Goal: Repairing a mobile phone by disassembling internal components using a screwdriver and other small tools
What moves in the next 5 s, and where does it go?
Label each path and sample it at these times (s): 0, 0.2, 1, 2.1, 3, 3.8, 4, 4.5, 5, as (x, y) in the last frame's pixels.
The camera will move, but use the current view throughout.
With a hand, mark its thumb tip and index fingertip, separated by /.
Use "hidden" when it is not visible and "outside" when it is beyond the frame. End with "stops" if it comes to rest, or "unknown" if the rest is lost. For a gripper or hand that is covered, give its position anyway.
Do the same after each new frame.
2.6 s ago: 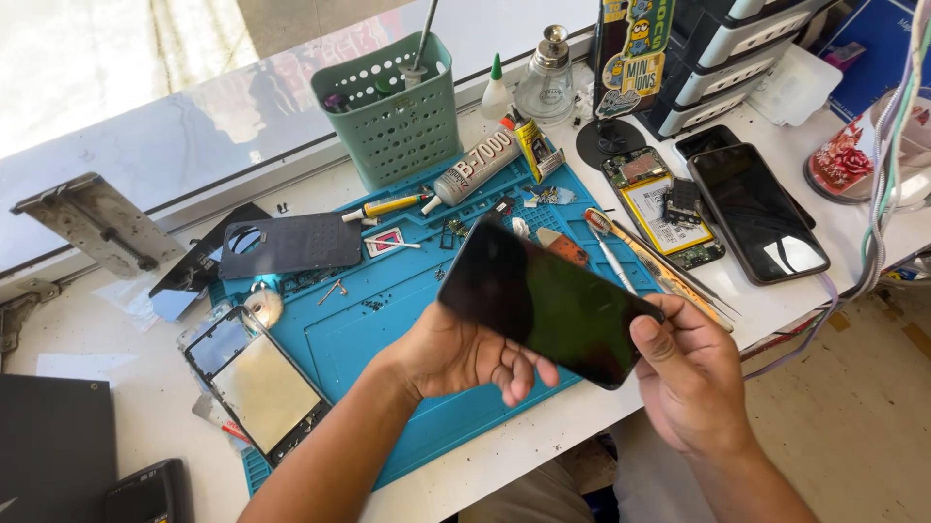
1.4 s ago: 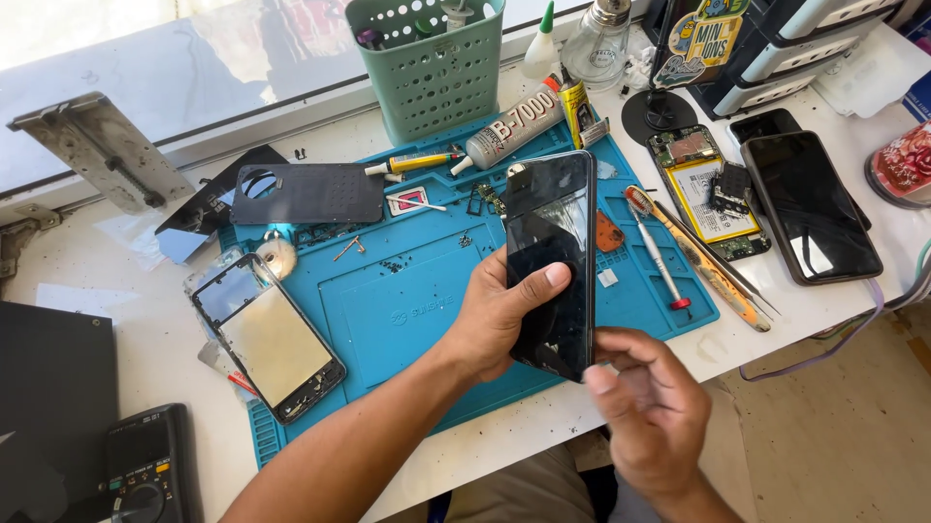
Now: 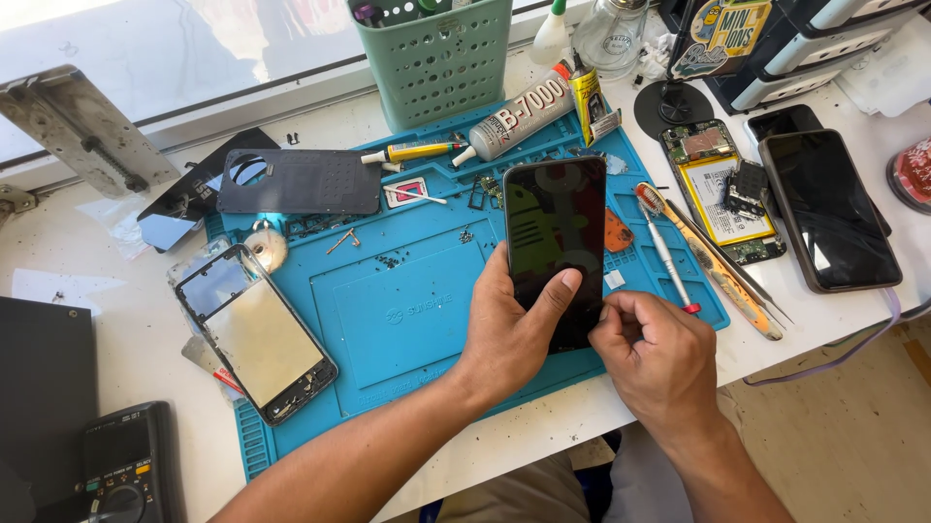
black smartphone with exposed battery: (556, 256) (556, 255) (553, 263) (508, 229) (502, 228) (492, 221) (493, 221) (503, 225) (532, 262)
small dark phone component: hidden hidden (619, 318) (596, 330) (573, 314) hidden hidden hidden hidden
left hand: (574, 272)/(557, 244) (574, 272)/(557, 244) (567, 266)/(559, 238) (518, 232)/(510, 205) (513, 222)/(510, 220) (499, 219)/(496, 219) (503, 220)/(498, 215) (515, 221)/(508, 226) (539, 269)/(536, 271)
right hand: (611, 312)/(609, 311) (612, 315)/(607, 315) (636, 314)/(604, 303) (606, 335)/(597, 318) (585, 319)/(586, 321) (598, 294)/(590, 307) (613, 236)/(608, 229) (574, 185)/(570, 194) (583, 192)/(584, 201)

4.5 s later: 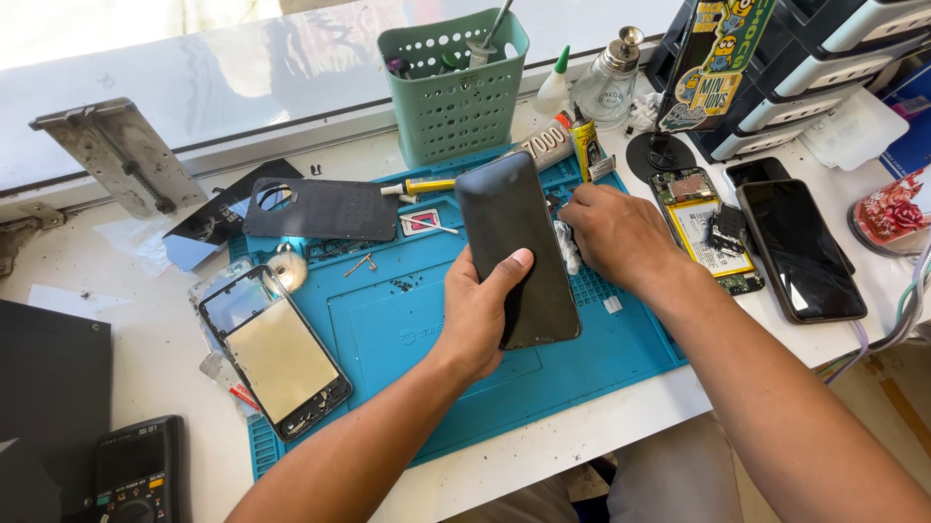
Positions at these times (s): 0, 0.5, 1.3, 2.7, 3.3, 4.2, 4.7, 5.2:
black smartphone with exposed battery: (518, 250) (545, 283) (600, 275) (547, 298) (550, 303) (558, 314) stops
left hand: (529, 247)/(522, 251) (552, 289)/(548, 292) (560, 292)/(594, 283) (538, 263)/(568, 283) (546, 271)/(560, 271) (555, 281)/(567, 289) stops
right hand: (576, 218)/(572, 226) (584, 225)/(584, 233) (619, 289)/(604, 265) (549, 376)/(571, 347) outside (911, 215)/outside outside (911, 114)/(899, 117)

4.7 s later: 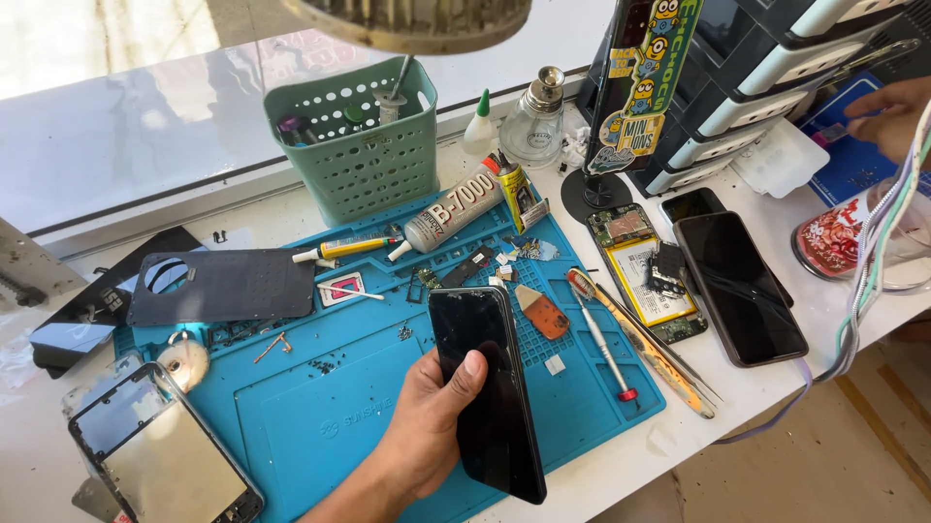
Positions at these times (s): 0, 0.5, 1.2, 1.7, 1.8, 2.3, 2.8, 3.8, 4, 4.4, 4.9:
black smartphone with exposed battery: (487, 392) (487, 393) (491, 391) (487, 392) (489, 391) (490, 400) (491, 404) (493, 407) (492, 409) (497, 416) (500, 453)
left hand: (479, 355)/(500, 348) (480, 355)/(499, 348) (482, 350)/(501, 344) (478, 356)/(493, 362) (481, 358)/(495, 362) (485, 365)/(503, 365) (488, 372)/(510, 363) (491, 373)/(511, 365) (493, 376)/(512, 367) (499, 382)/(519, 383) (502, 409)/(527, 418)
right hand: (845, 123)/(847, 107) (830, 126)/(820, 128) (834, 147)/(842, 147) unknown

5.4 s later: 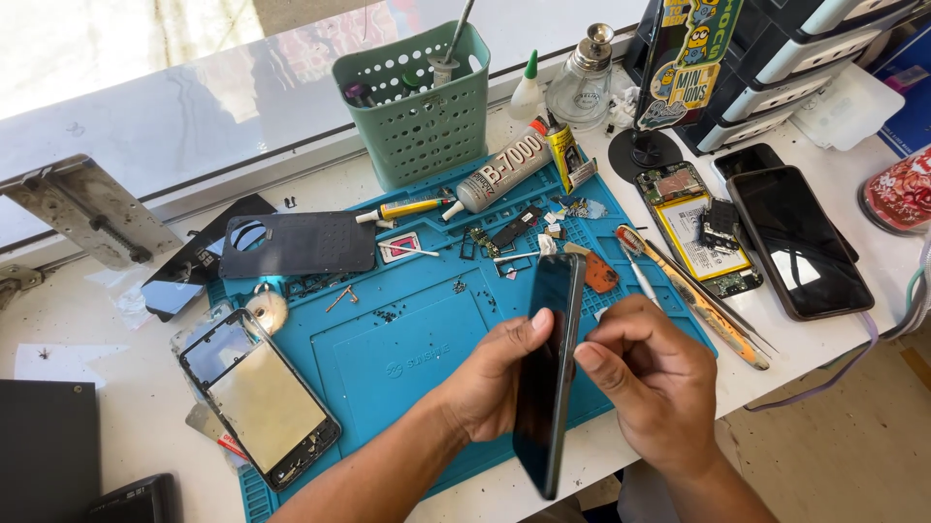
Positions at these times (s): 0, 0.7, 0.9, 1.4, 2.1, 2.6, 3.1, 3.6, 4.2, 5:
black smartphone with exposed battery: (550, 373) (582, 401) (579, 366) (577, 335) (565, 314) (530, 330) (537, 352) (542, 354) (542, 347) (548, 356)
left hand: (548, 315)/(566, 352) (581, 351)/(611, 365) (533, 314)/(574, 334) (544, 341)/(550, 370) (533, 314)/(562, 316) (513, 292)/(527, 315) (545, 322)/(552, 329) (561, 333)/(557, 333) (561, 332)/(557, 330) (566, 336)/(568, 329)
right hand: (583, 355)/(592, 351) (620, 327)/(599, 301) (665, 309)/(649, 287) (700, 337)/(670, 281) (600, 401)/(636, 354) (551, 452)/(580, 403) (593, 426)/(578, 421) (593, 418)/(584, 411) (595, 404)/(593, 361) (595, 387)/(595, 309)

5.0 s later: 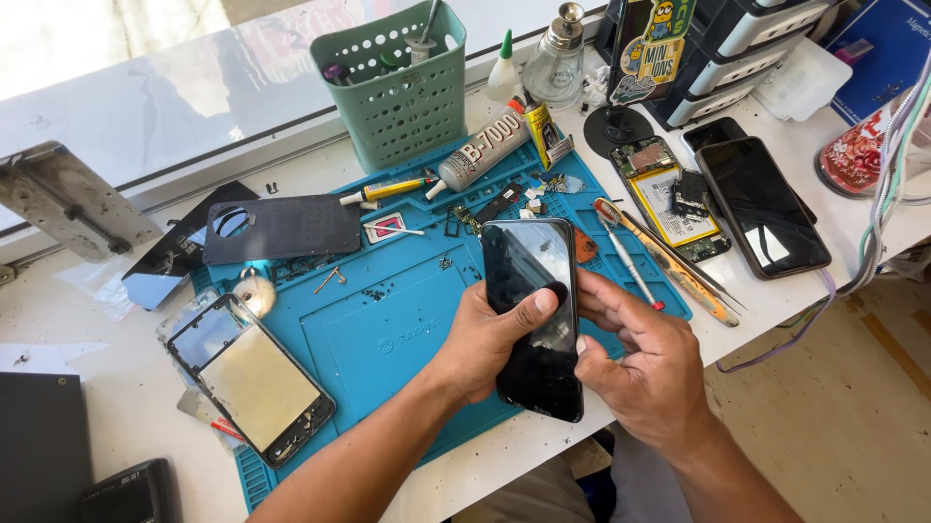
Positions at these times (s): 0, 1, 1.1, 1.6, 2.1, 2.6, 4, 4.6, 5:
black smartphone with exposed battery: (534, 318) (536, 322) (537, 324) (543, 332) (554, 348) (558, 357) (545, 387) (540, 394) (542, 403)
left hand: (550, 297)/(552, 294) (550, 299)/(556, 300) (552, 298)/(555, 301) (561, 309)/(566, 303) (575, 325)/(580, 320) (586, 336)/(590, 335) (586, 381)/(575, 378) (588, 392)/(582, 383) (584, 410)/(565, 399)
right hand: (580, 343)/(576, 271) (582, 335)/(580, 263) (581, 333)/(580, 261) (589, 316)/(588, 241) (611, 305)/(609, 240) (630, 296)/(624, 261) (652, 344)/(615, 309) (644, 352)/(619, 326) (655, 378)/(600, 337)

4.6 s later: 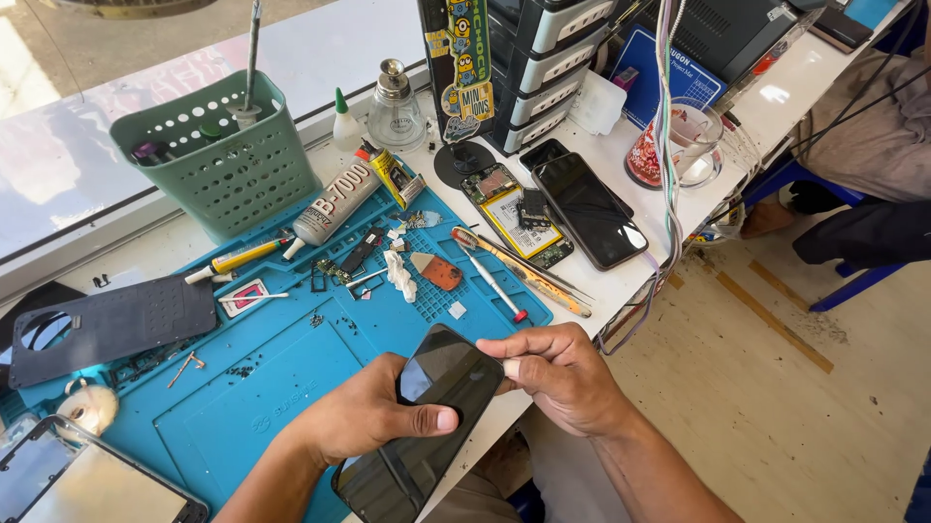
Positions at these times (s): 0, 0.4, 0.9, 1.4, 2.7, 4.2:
black smartphone with exposed battery: (419, 429) (419, 437) (422, 438) (424, 438) (392, 373) (392, 381)
silver precision screwdriver with red cap: (493, 285) (493, 285) (493, 285) (493, 285) (482, 280) (531, 347)
left hand: (455, 415)/(461, 405) (456, 433)/(446, 426) (444, 449)/(450, 431) (446, 445)/(449, 430) (442, 412)/(405, 331) (453, 400)/(401, 324)
right hand: (505, 362)/(482, 343) (510, 386)/(467, 358) (512, 401)/(468, 375) (511, 391)/(473, 359) (495, 296)/(481, 288) (524, 348)/(521, 350)

